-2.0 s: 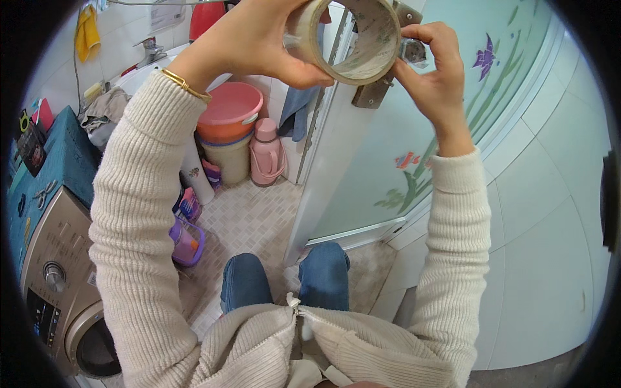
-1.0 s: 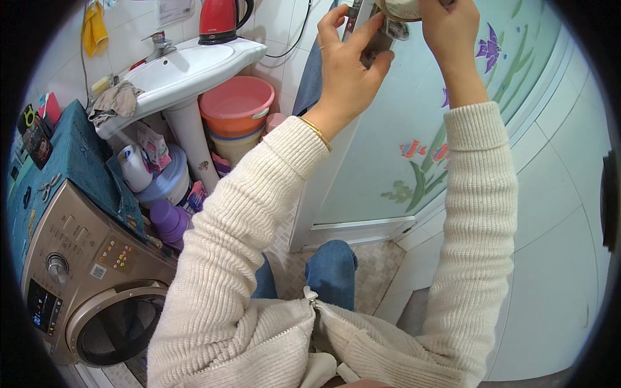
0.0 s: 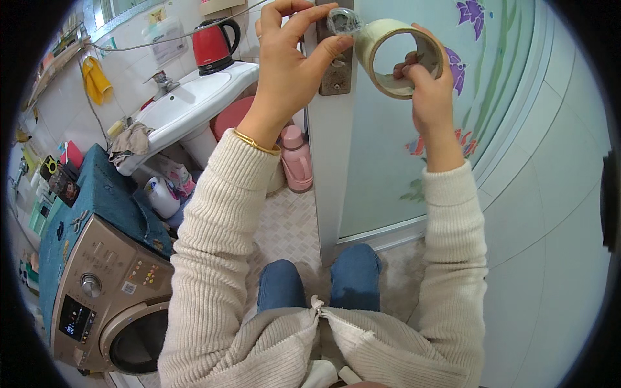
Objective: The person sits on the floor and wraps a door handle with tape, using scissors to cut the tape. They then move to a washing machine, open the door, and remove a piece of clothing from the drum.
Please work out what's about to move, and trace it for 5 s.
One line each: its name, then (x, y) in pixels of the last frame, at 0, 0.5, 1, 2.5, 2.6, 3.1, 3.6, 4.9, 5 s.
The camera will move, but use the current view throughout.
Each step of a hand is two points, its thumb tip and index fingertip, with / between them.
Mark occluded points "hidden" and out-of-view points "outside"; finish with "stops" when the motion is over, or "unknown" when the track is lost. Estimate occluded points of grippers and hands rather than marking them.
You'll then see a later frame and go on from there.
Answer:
roll of clear packing tape: (399, 58) (410, 82) (400, 103) (351, 140) (357, 143) (369, 145) (281, 84) (279, 65) (272, 63)
frosted glass door with fish pattern and metal handle: (412, 131) (442, 98) (442, 98) (442, 98) (442, 98) (442, 98) (442, 98) (405, 118) (408, 120)
left hand: (340, 42)/(326, 11) (370, 121)/(331, 34) (338, 49)/(328, 5) (353, 175)/(344, 86) (356, 175)/(349, 86) (367, 184)/(355, 84) (278, 138)/(272, 31) (282, 89)/outside (276, 87)/outside
right hand: (408, 67)/(411, 31) (421, 99)/(420, 70) (408, 128)/(411, 76) (375, 161)/(363, 123) (395, 141)/(383, 110) (327, 93)/(365, 79) (324, 84)/(361, 64) (303, 131)/(314, 120) (302, 135)/(315, 125)

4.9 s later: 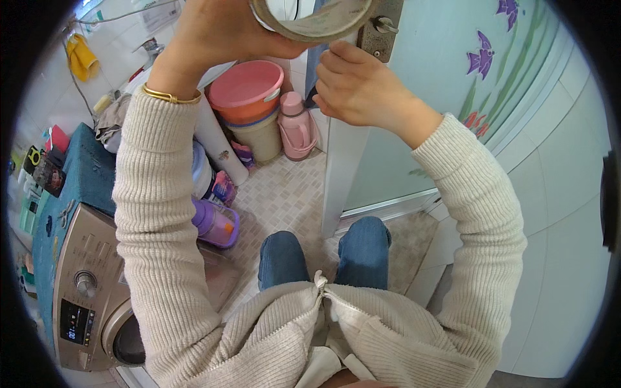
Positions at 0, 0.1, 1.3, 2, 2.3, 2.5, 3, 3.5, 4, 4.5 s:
roll of clear packing tape: (312, 16) (305, 12) outside outside (441, 42) (414, 69) (440, 89) (402, 106) stops
frosted glass door with fish pattern and metal handle: (441, 92) (445, 95) (410, 73) (417, 82) (426, 95) (415, 117) (478, 90) (454, 66) (459, 69) (453, 65)
left hand: (309, 44)/outside (304, 41)/outside (351, 20)/outside outside outside outside (408, 7)/outside (422, 11)/outside (416, 10)/outside (408, 13)/outside

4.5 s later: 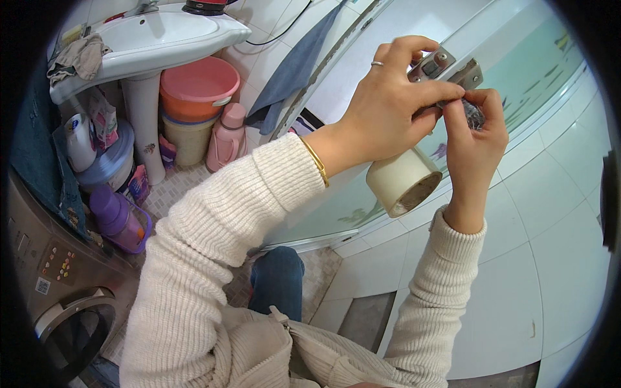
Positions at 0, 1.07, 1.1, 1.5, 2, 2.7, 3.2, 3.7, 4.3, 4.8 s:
roll of clear packing tape: (404, 180) (404, 180) (404, 180) (404, 180) (404, 180) (404, 180) (405, 175) (421, 193) (416, 188) (329, 213)
silver metal scissors: hidden hidden hidden hidden (334, 269) (445, 232) (476, 213) (487, 206) (485, 193) (428, 249)
frosted glass door with fish pattern and metal handle: (439, 155) (452, 186) stops
right hand: (454, 100)/(462, 99) (445, 115)/(456, 95) (448, 120)/(460, 101) (234, 273)/(226, 258) (256, 282)/(266, 246) (395, 254)/(419, 217) (468, 243)/(473, 230) (481, 239)/(486, 212) (483, 226)/(487, 201) (425, 287)/(418, 246)

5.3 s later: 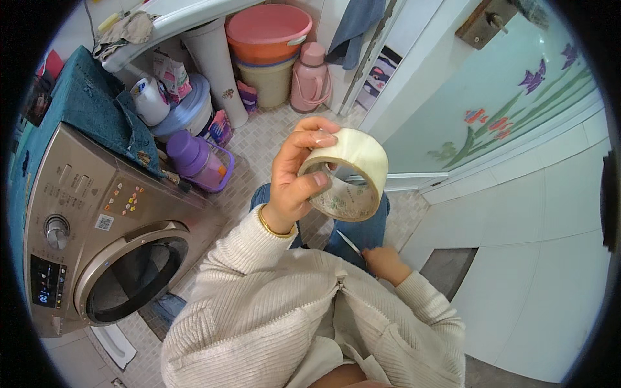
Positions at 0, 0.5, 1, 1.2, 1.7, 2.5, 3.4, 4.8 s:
roll of clear packing tape: (344, 175) (354, 200) (349, 205) (356, 194) (356, 190) (349, 187) (355, 181) hidden
left hand: (322, 182)/(331, 141) (329, 208)/(350, 185) (324, 215)/(349, 202) (320, 205)/(337, 185) (343, 182)/(340, 167) (334, 179)/(339, 176) (339, 180)/(347, 156) unknown
right hand: (369, 263)/(368, 259) (371, 252)/(371, 248) (365, 211)/(354, 201) (355, 204)/(351, 194) (348, 198)/(350, 193) (342, 191)/(350, 196) (347, 193)/(349, 188) (342, 251)/(346, 245)

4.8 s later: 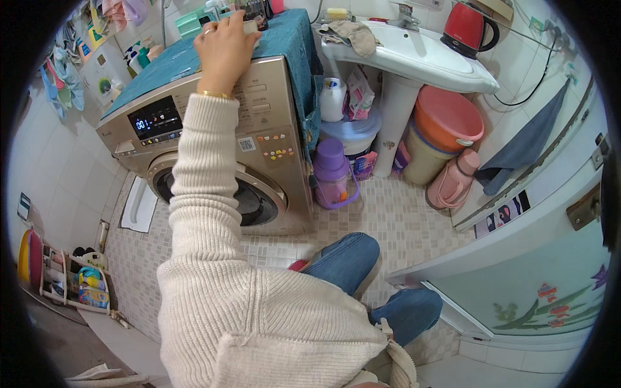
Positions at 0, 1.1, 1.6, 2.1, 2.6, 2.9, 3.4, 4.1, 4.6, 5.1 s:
frosted glass door with fish pattern and metal handle: (543, 272) (543, 272) (543, 272) (543, 272) (543, 272) (543, 272) (543, 272) (543, 272) (578, 280) (580, 277)
left hand: (245, 34)/(241, 13) (259, 43)/(255, 37) (542, 166)/(543, 145) unknown
right hand: (370, 329)/(377, 328) (398, 295)/(400, 289) (583, 259)/(600, 266) unknown

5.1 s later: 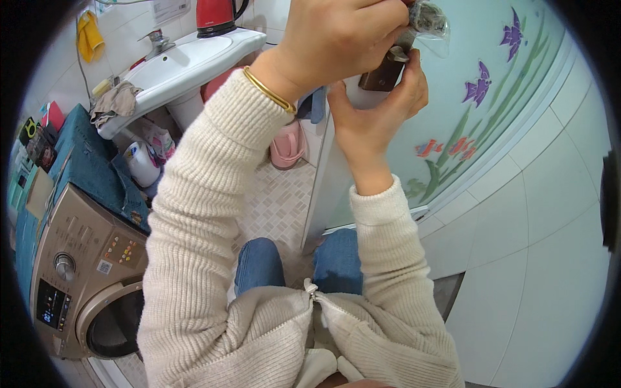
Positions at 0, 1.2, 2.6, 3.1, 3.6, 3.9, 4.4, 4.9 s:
frosted glass door with fish pattern and metal handle: (437, 116) (417, 124) (417, 124) (417, 124) (417, 124) (417, 124) (406, 123) (409, 122)
left hand: (398, 13)/(388, 14) (389, 19)/outside (394, 23)/(412, 10) (403, 22)/(424, 10) (408, 23)/(414, 11) (411, 23)/(405, 7) (412, 3)/outside outside
right hand: (333, 80)/(412, 53) (407, 41)/(411, 44) (413, 37)/(435, 5) (413, 38)/(426, 4) (414, 35)/(426, 3) (417, 38)/(431, 4) (422, 13)/outside (426, 11)/(431, 1)

